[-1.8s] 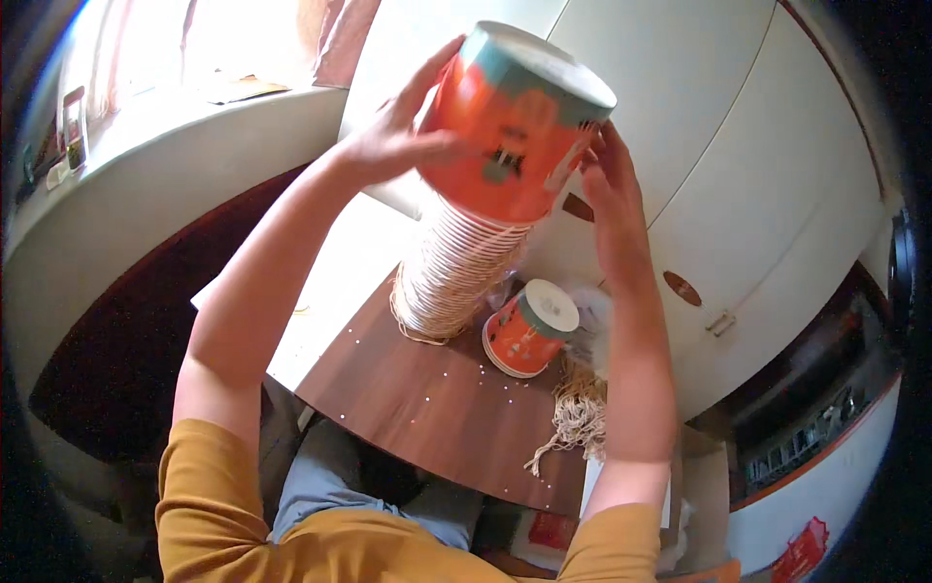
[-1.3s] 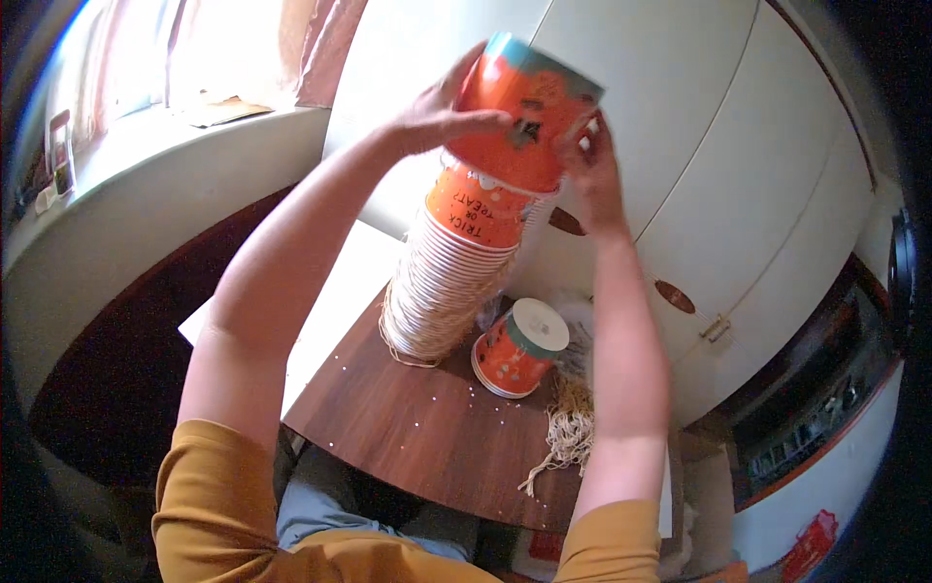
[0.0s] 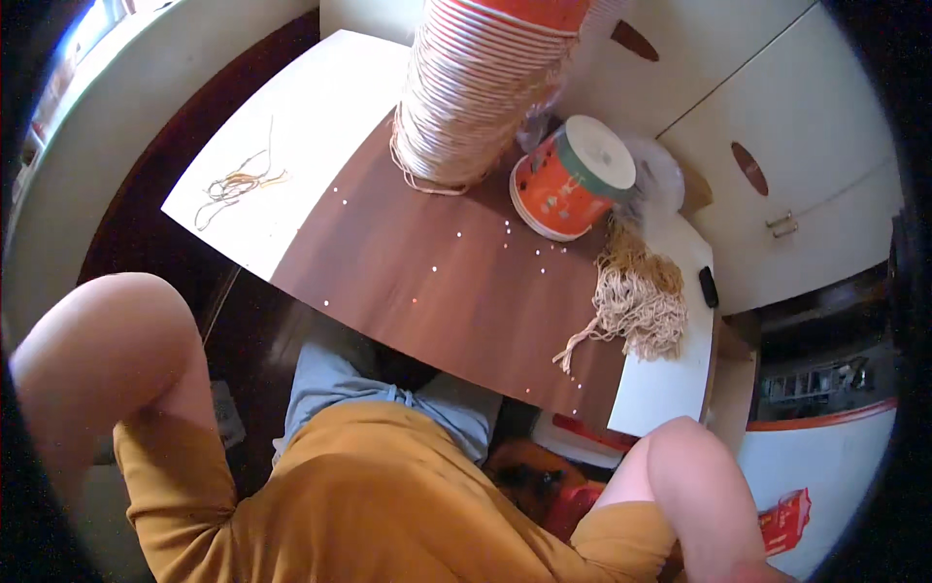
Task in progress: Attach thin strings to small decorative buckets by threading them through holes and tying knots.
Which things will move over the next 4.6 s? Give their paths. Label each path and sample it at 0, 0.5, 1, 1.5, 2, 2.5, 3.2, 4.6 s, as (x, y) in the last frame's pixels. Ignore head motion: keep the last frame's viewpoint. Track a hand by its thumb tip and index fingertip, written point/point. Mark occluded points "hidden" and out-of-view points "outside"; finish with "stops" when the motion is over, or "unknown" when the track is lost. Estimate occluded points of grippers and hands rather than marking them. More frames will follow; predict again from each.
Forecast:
orange Halloween paper bucket: (574, 176) (574, 176) (581, 182) (584, 183) (622, 195) (664, 224) (470, 283) (464, 297)
short stack of orange paper buckets: (546, 223) (546, 223) (546, 223) (534, 207) (557, 218) (551, 184) (577, 185) (577, 185)

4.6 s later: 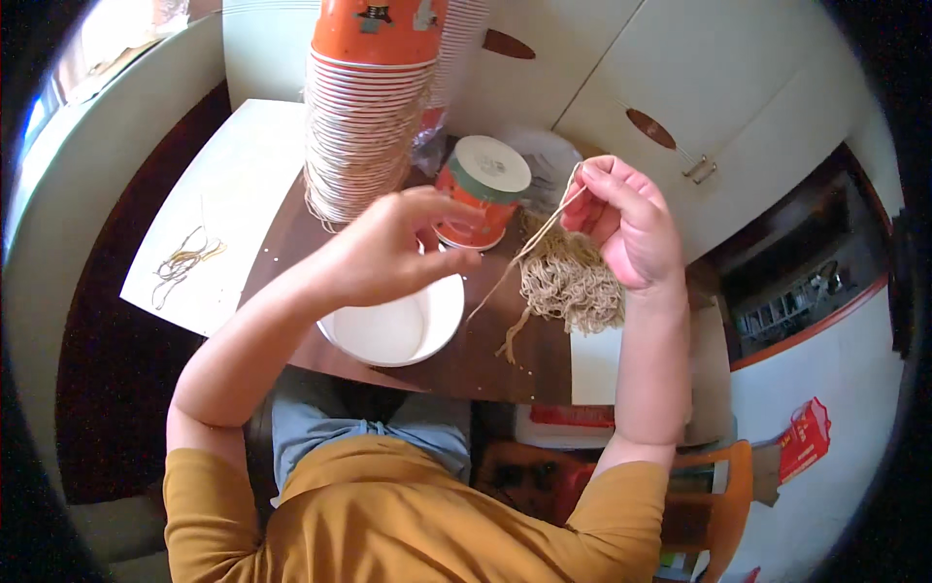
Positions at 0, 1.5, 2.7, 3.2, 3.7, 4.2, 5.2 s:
thin beige string: (536, 238) (553, 280) (409, 284) (374, 252) (369, 261) (368, 258) (366, 271)
left hand: (471, 262)/(478, 226) (408, 341)/(414, 314) (395, 291)/(383, 308) (335, 236)/(342, 231) (344, 262)/(355, 258) (344, 259)/(357, 255) (346, 266)/(350, 267)
right hand: (593, 169)/(581, 176) (586, 241)/(580, 254) (394, 295)/(391, 260) (378, 256)/(382, 263) (375, 262)/(379, 268) (374, 260)/(377, 266) (378, 277)/(381, 275)

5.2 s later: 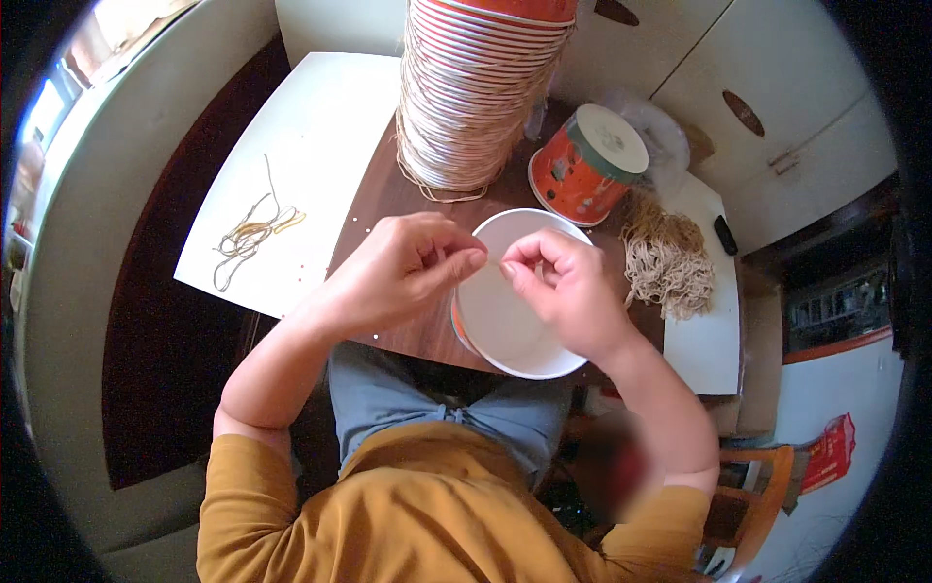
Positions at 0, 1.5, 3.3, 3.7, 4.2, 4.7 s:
orange Halloween paper bucket: (521, 299) (521, 299) (521, 299) (560, 267) (548, 267) (548, 267)
thin beige string: (494, 261) (486, 234) (512, 310) (526, 301) (527, 316) (525, 338)
left hand: (474, 257)/(472, 255) (456, 234)/(464, 220) (453, 303)/(461, 305) (477, 322)/(487, 327) (480, 347)/(489, 323) (507, 340)/(507, 339)
right hand: (508, 269)/(510, 266) (494, 238)/(494, 245) (532, 393)/(540, 289) (565, 330)/(562, 291) (537, 352)/(535, 334) (515, 361)/(499, 337)

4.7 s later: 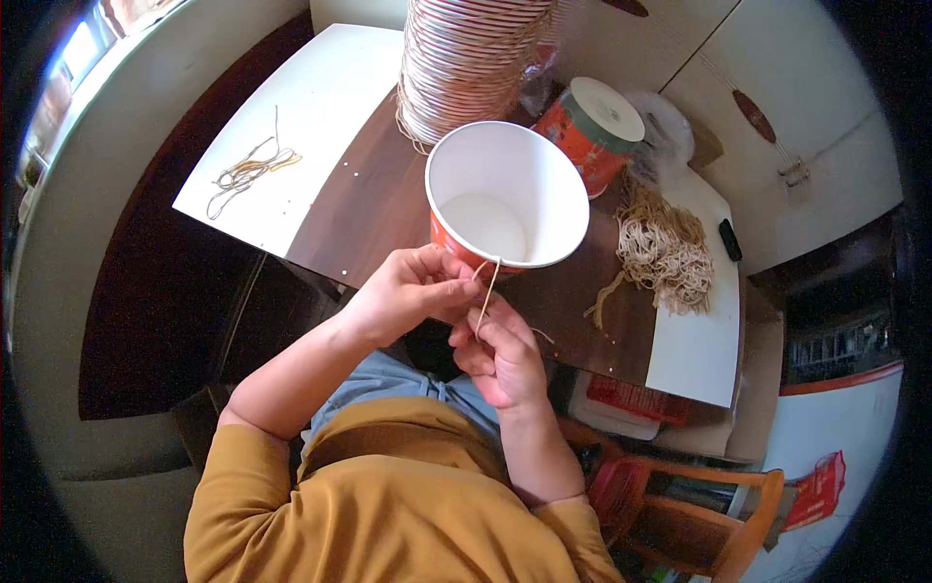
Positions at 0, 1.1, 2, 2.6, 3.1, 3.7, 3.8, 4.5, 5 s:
orange Halloween paper bucket: (505, 198) (505, 198) (505, 198) (493, 175) (480, 178) stops
thin beige string: (491, 287) (482, 263) (495, 256) (467, 257) (470, 252) (443, 243) (443, 244) (442, 243) (427, 247)
left hand: (470, 283)/(472, 284) (446, 250)/(459, 257) (481, 245)/(479, 248) (461, 242)/(460, 227) (462, 259)/(467, 233) (444, 246)/(440, 243) (442, 245)/(442, 250) (423, 251)/(423, 244) (416, 252)/(415, 246)
right hand: (478, 311)/(465, 285) (461, 296)/(461, 288) (485, 302)/(490, 304) (485, 236)/(483, 221) (479, 252)/(482, 205) (455, 255)/(457, 234) (457, 254)/(455, 236) (461, 245)/(461, 236) (451, 262)/(441, 247)

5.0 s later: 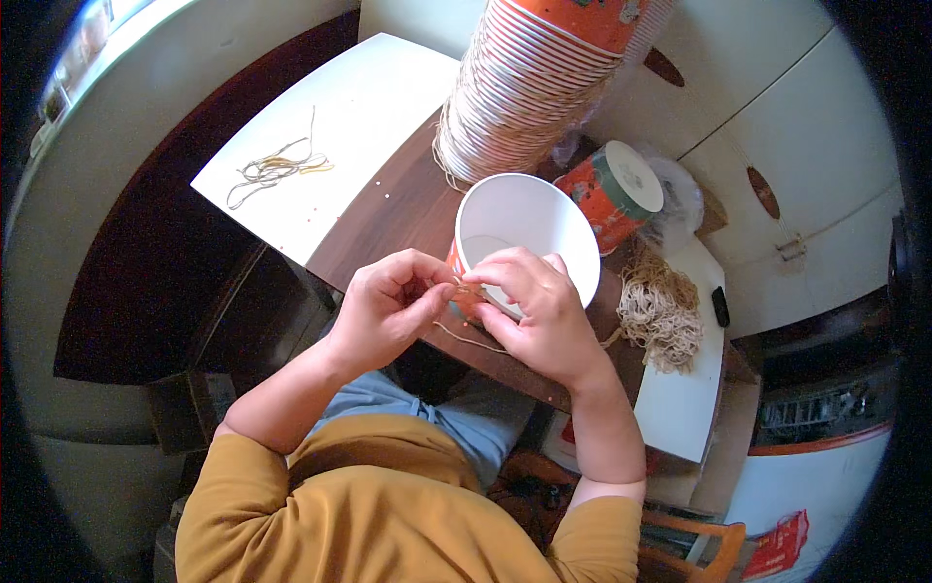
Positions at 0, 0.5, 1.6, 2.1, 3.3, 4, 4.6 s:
thin beige string: (462, 287) (459, 305) (474, 296) (490, 289) (477, 295) stops
left hand: (451, 291)/(449, 284) (444, 298)/(442, 302) (461, 298)/(460, 304) (468, 304)/(476, 286) (448, 287)/(447, 289) (452, 286)/(455, 289) (455, 291)/(464, 286)
right hand: (482, 305)/(477, 290) (482, 312)/(481, 285) (490, 281)/(472, 279) (490, 297)/(480, 288) (505, 300)/(490, 300) (478, 303)/(477, 297) (489, 302)/(483, 306)

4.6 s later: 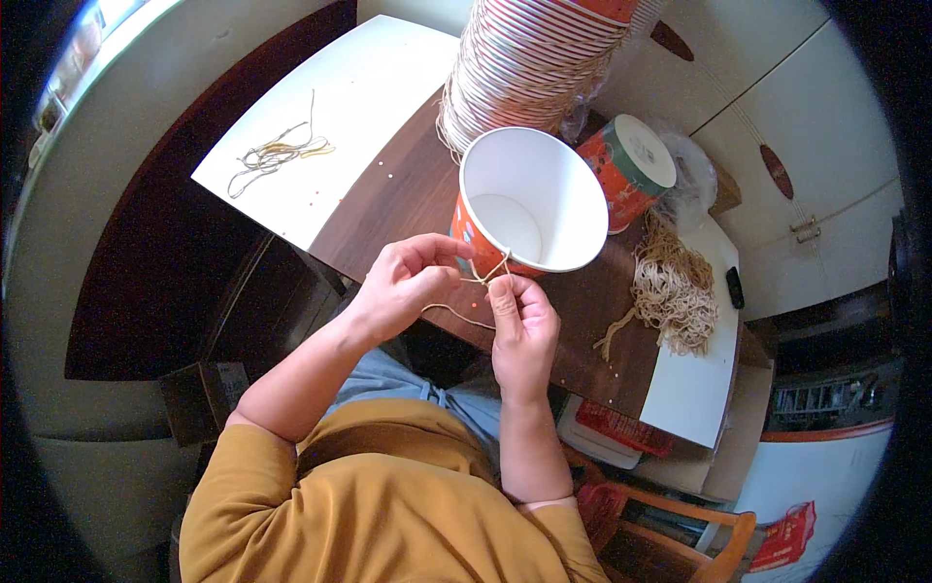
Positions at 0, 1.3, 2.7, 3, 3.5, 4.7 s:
orange Halloween paper bucket: (529, 203) (537, 234) (620, 244) (620, 244) (555, 267) (593, 314)
thin beige string: (484, 280) (517, 327) (556, 268) (560, 262) (548, 346) (562, 275)
left hand: (460, 270)/(469, 265) (460, 364)/(447, 359) (564, 269)/(525, 295) (556, 250)/(530, 264) (537, 190)/(528, 186) (511, 258)/(519, 251)
right hand: (496, 281)/(490, 286) (576, 303)/(578, 299) (539, 292)/(536, 214) (580, 262)/(577, 259) (604, 250)/(607, 249) (568, 278)/(572, 277)

